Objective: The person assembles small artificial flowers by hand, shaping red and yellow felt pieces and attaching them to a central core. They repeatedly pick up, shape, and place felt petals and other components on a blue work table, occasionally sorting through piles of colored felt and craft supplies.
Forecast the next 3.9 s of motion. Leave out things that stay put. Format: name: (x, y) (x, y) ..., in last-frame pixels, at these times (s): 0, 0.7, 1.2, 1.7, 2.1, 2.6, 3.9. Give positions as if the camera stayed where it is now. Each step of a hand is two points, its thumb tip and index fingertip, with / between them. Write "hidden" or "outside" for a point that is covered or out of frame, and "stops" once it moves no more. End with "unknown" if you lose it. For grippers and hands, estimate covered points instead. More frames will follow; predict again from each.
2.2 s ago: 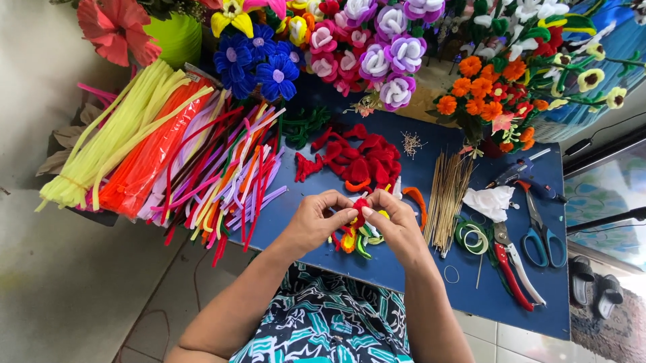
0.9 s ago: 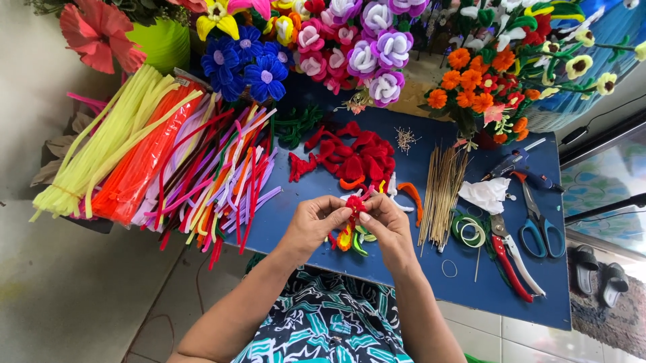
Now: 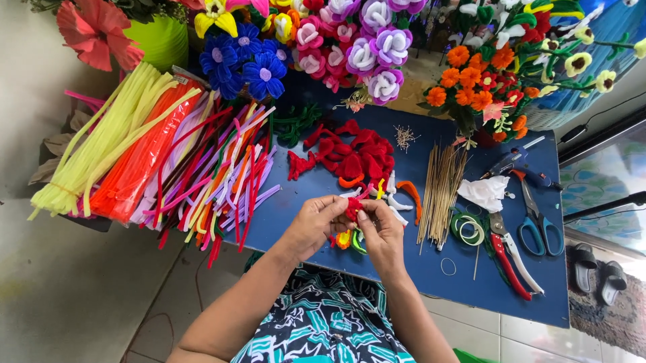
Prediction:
red chenille petal: (353, 208) (355, 207) (359, 217) (363, 219) (361, 219) (366, 219) (380, 230)
left hand: (350, 201)/(355, 208) (345, 199)/(347, 202) (357, 210)/(356, 206) (360, 216)/(356, 212) (360, 213)/(355, 210) (363, 219)/(360, 210) (368, 229)/(377, 210)
right hand: (363, 210)/(358, 205) (371, 211)/(360, 197) (369, 218)/(364, 206) (370, 224)/(373, 221) (371, 223)/(366, 216) (372, 226)/(372, 223) (375, 231)/(375, 227)

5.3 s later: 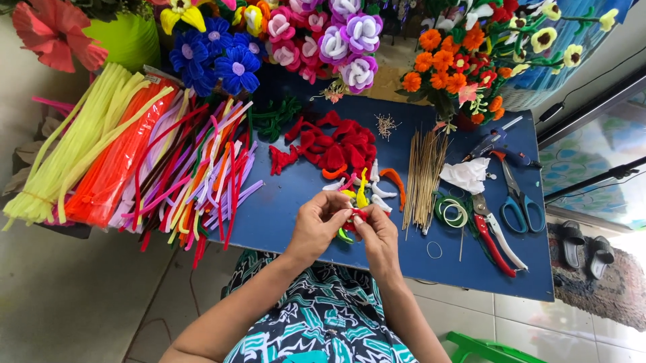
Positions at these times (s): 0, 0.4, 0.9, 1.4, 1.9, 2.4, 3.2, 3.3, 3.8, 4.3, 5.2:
red chenille petal: (359, 215) (359, 217) (356, 218) (356, 218) (353, 217) (355, 218) (347, 212) (346, 213) (345, 212) (344, 210) (360, 219)
left hand: (350, 212)/(349, 200) (354, 213)/(355, 205) (363, 228)/(362, 209) (362, 228)/(357, 198) (363, 223)/(361, 220) (365, 228)/(366, 215) (360, 218)/(362, 213) (361, 217)/(362, 213) (354, 215)/(358, 220) (354, 214)/(358, 217) (359, 221)/(362, 213)
right hand: (358, 219)/(353, 223) (362, 221)/(366, 197) (365, 221)/(363, 210) (371, 219)/(370, 222) (369, 224)/(366, 227) (368, 228)/(366, 232) (355, 228)/(353, 228) (356, 227)/(353, 228) (355, 226)/(347, 230) (356, 224)/(349, 223) (369, 224)/(366, 228)

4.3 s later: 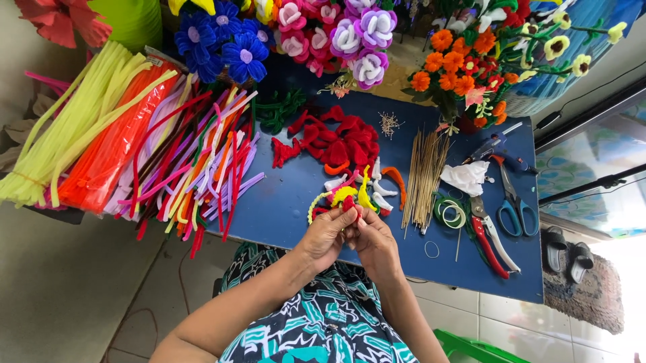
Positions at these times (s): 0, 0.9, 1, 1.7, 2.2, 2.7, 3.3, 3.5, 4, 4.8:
red chenille petal: (348, 205) (364, 214) (363, 215) (363, 210) (360, 202) (362, 207) (364, 217) (366, 217) stops
left hand: (358, 210)/(361, 213) (364, 217)/(367, 208) (369, 219)/(364, 209) (357, 215)/(359, 214) (356, 209)/(361, 209) (360, 213)/(364, 215) (359, 222)/(359, 223) (359, 219)/(362, 223) stops
right hand: (360, 219)/(352, 218) (373, 220)/(370, 224) (369, 219)/(368, 224) (382, 207)/(370, 213) (374, 217)/(367, 199) (373, 218)/(371, 207) (366, 226)/(361, 207) (367, 228)/(360, 212) (367, 218)/(367, 221) (365, 220)/(361, 221)

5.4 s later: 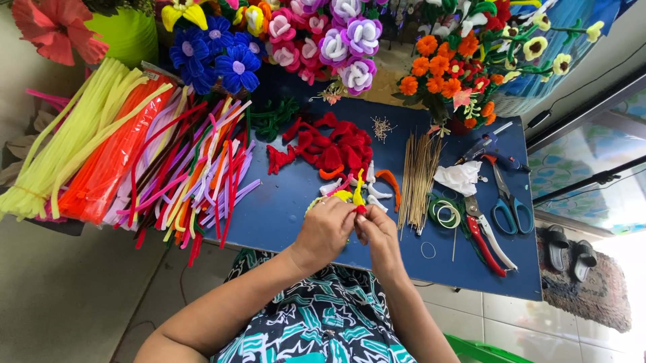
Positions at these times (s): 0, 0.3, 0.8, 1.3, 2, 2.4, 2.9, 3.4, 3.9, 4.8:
red chenille petal: (361, 211) (360, 221) (361, 230) (361, 229) (366, 224) (369, 226) (366, 230) (368, 228) (371, 209) (365, 242)
left hand: (356, 212)/(356, 210) (355, 224)/(358, 230) (360, 237)/(365, 241) (360, 234)/(357, 236) (361, 230)/(363, 236) (363, 231)/(365, 238) (362, 233)/(363, 240) (361, 230)/(358, 234) (365, 227)/(377, 209) (361, 250)/(352, 260)
right hand: (359, 219)/(355, 224) (364, 232)/(363, 210) (366, 232)/(366, 233) (364, 230)/(368, 234) (379, 229)/(372, 226) (383, 232)/(376, 225) (371, 235)/(368, 228) (372, 229)/(366, 224) (377, 224)/(371, 226) (374, 248)/(360, 229)

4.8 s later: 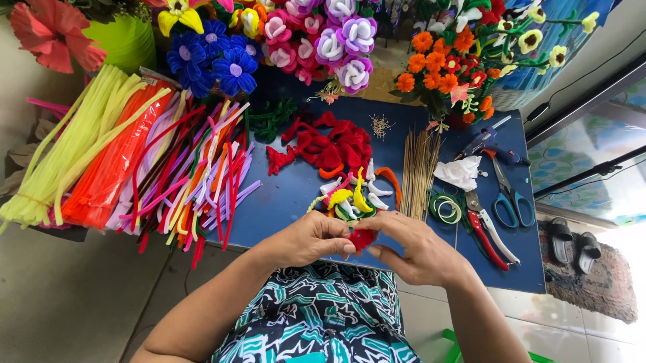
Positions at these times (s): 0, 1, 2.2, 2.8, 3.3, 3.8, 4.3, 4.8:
red chenille petal: (361, 239) (357, 237) (342, 246) (335, 245) (328, 230) (293, 174) (295, 170) (292, 161)
left hand: (358, 247)/(349, 257) (345, 242)/(344, 250) (336, 248)/(329, 257) (331, 247)/(321, 256) (326, 239)/(329, 243) (294, 183)/(292, 178) (295, 179)/(293, 176) (319, 192)/(315, 183)
right hand: (371, 245)/(356, 226) (375, 246)/(360, 205) (346, 245)/(347, 255) (340, 237)/(345, 253) (346, 217)/(333, 229) (384, 214)/(370, 220) (374, 215)/(361, 221) (379, 218)/(366, 224)

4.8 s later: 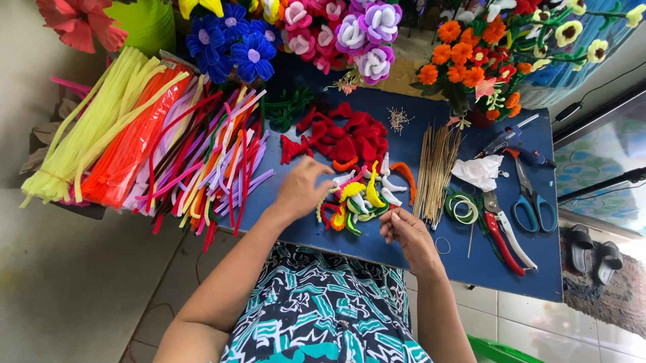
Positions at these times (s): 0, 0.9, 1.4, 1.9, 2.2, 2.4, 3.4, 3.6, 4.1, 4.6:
pink chenille petal: (351, 180) (343, 166) (348, 155) (423, 174) (399, 188) (388, 186) (402, 172) (404, 167) (391, 160) (415, 176)
yellow chenille petal: (372, 190) (372, 190) (372, 190) (372, 190) (372, 190) (372, 190) (396, 161) (394, 162) (384, 166) (347, 197)
left hand: (334, 184)/(330, 174) (330, 177)/(332, 177) (332, 169)/(335, 158) (356, 204)/(351, 180) (345, 206)/(350, 180) (344, 195)/(355, 171) (385, 171)/(385, 163) (388, 180)/(390, 172) (386, 170)/(389, 166) (352, 197)/(354, 180)
right hand: (395, 214)/(381, 218) (366, 192)/(365, 181) (354, 165)/(357, 162) (416, 187)/(408, 190) (394, 203)/(393, 201) (386, 199)/(386, 193) (402, 186)/(393, 182) (401, 177)/(399, 165) (388, 172)/(388, 155) (409, 188)/(421, 172)

